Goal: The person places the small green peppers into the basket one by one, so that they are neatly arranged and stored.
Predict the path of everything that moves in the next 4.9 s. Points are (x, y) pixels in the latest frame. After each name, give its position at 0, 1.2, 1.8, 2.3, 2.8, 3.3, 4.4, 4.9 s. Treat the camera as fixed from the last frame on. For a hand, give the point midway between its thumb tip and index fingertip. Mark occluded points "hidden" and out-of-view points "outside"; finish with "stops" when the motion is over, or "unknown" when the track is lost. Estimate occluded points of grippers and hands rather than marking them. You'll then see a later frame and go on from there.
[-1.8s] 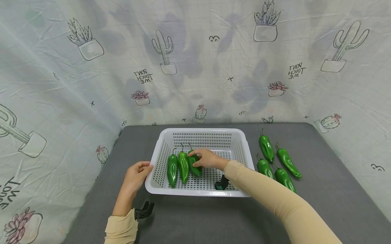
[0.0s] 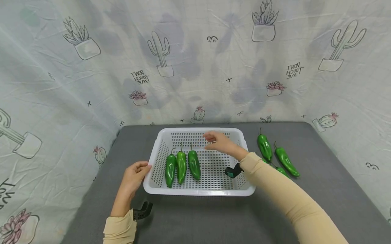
green pepper: (286, 161) (286, 161) (286, 161) (286, 161) (287, 162) (289, 158) (248, 137) (232, 139)
right hand: (202, 141) (268, 135) (281, 158) (279, 159) (280, 159) (282, 153) (243, 133) (227, 134)

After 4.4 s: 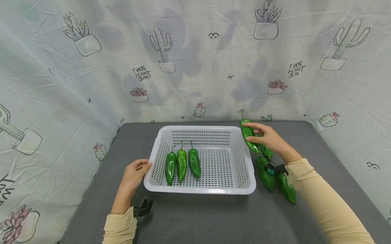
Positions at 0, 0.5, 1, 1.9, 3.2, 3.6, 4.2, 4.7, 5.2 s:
green pepper: (249, 136) (234, 138) (222, 142) (207, 152) (204, 164) (202, 165) (205, 162) stops
right hand: (244, 131) (228, 133) (215, 137) (199, 150) (195, 162) (194, 161) (197, 153) (206, 141) (230, 130)

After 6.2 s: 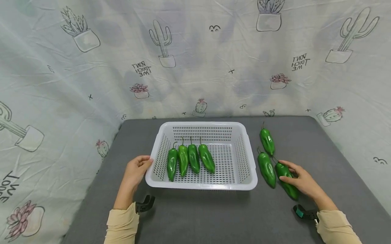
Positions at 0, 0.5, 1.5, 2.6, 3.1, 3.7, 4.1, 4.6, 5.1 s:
green pepper: (287, 180) (287, 182) (283, 167) (252, 138) (232, 141) (218, 149) (217, 153) (214, 158) (211, 162)
right hand: (280, 169) (279, 171) (278, 158) (249, 132) (227, 133) (210, 145) (208, 150) (206, 154) (204, 157)

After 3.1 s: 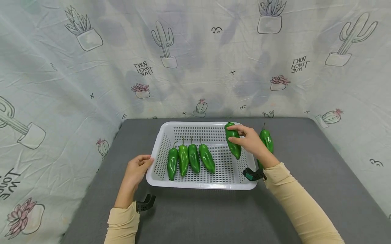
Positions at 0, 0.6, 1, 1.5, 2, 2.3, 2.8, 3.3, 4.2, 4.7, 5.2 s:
green pepper: (233, 141) (219, 149) (217, 154) (214, 158) (211, 162) stops
right hand: (227, 134) (210, 145) (208, 150) (207, 154) (204, 156) (204, 155) (204, 148) (221, 129) (262, 159) (261, 163) (258, 165)

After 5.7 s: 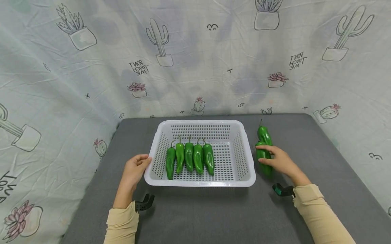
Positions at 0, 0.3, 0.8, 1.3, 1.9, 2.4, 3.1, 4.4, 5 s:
green pepper: (264, 158) (263, 151) (258, 141) (241, 141) (223, 149) (220, 151) (220, 155) (219, 160) (219, 160)
right hand: (257, 154) (256, 146) (251, 137) (234, 134) (214, 144) (211, 147) (211, 151) (210, 152) (214, 139)

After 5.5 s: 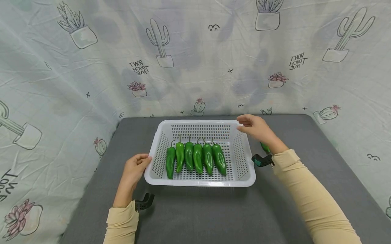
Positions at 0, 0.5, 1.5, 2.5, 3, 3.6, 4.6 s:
green pepper: (265, 146) (265, 146) (264, 139) (266, 134) (256, 125) (234, 128) (226, 153)
right hand: (237, 123) (260, 120) (260, 136) (263, 128) (253, 119) (230, 122) (219, 147)

